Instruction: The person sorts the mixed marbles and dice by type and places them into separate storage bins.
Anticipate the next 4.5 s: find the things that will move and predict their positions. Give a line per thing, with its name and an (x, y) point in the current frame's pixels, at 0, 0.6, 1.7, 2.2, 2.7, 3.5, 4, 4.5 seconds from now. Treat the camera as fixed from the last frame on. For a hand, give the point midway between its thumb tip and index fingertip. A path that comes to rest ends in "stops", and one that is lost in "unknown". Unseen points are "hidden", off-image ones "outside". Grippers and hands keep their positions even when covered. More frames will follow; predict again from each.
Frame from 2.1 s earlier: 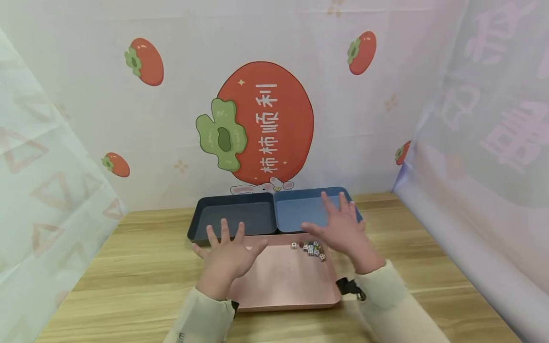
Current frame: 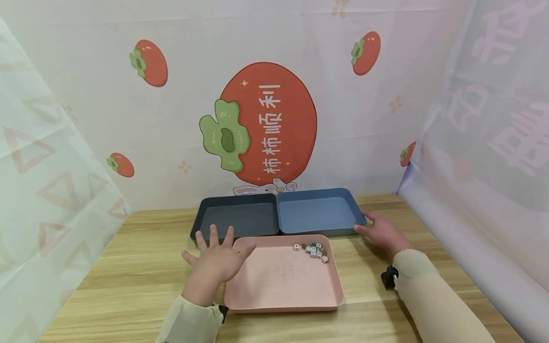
left hand: (241, 236) (242, 238) (240, 237) (241, 247) (238, 249) (237, 254) stops

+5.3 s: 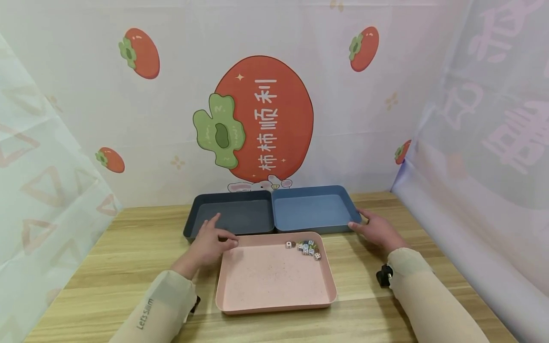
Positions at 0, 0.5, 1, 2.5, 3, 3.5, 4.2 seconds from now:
dark blue marble: (236, 240) (230, 221) (223, 204) hidden hidden hidden (232, 227)
left hand: (235, 244) (229, 223) (222, 204) (225, 194) (246, 192) (273, 199) (289, 241)

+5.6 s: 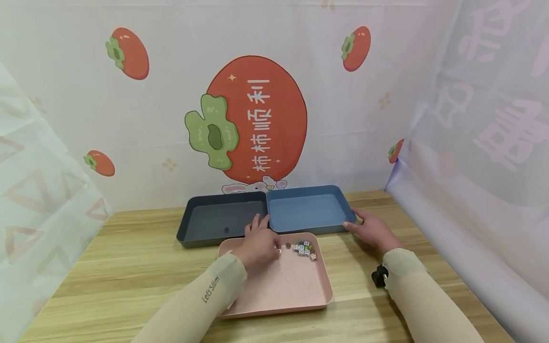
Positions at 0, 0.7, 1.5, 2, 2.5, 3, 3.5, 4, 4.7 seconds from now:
white die: (280, 250) (279, 251) (285, 246) (283, 229) (279, 216) (278, 219) (278, 222) stops
left hand: (280, 256) (280, 257) (286, 249) (282, 232) (276, 220) (272, 218) (274, 214) (277, 211) (287, 218)

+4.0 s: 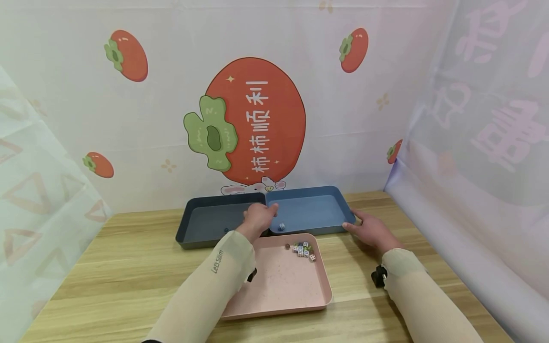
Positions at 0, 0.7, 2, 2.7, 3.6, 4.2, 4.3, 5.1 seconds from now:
brown marble: (287, 247) (287, 247) (285, 246) hidden (284, 244) (251, 219) (245, 217) (220, 215)
left hand: (276, 212) (286, 218) (285, 250) (278, 251) (284, 248) (250, 222) (243, 220) (218, 216)

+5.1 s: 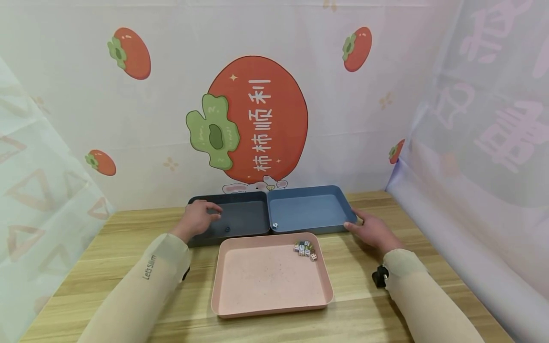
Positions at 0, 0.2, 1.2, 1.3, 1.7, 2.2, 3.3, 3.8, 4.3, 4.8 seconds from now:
brown marble: (221, 213) (222, 214) hidden hidden hidden hidden (226, 231) stops
white die: (302, 252) (302, 252) (302, 252) (302, 252) (302, 252) (302, 252) (302, 252) (300, 251) (301, 258) (300, 265)
left hand: (219, 215) (220, 215) (224, 213) (227, 212) (246, 211) (281, 220) (305, 254) (305, 258) (301, 263) (301, 267)

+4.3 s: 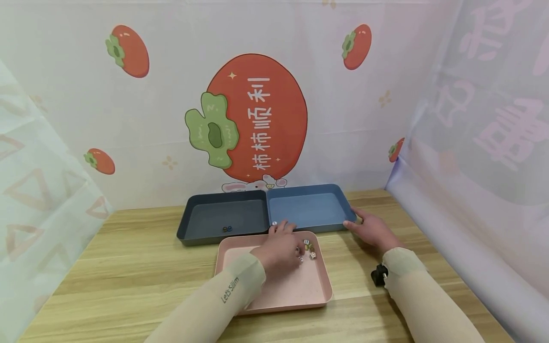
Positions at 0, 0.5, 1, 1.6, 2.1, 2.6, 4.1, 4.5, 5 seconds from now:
white die: (300, 257) (299, 264) (297, 263) (296, 252) (290, 214) (268, 191) hidden hidden hidden
left hand: (301, 262) (301, 266) (297, 267) (296, 257) (290, 219) (269, 191) (276, 198) (294, 208) (318, 238)

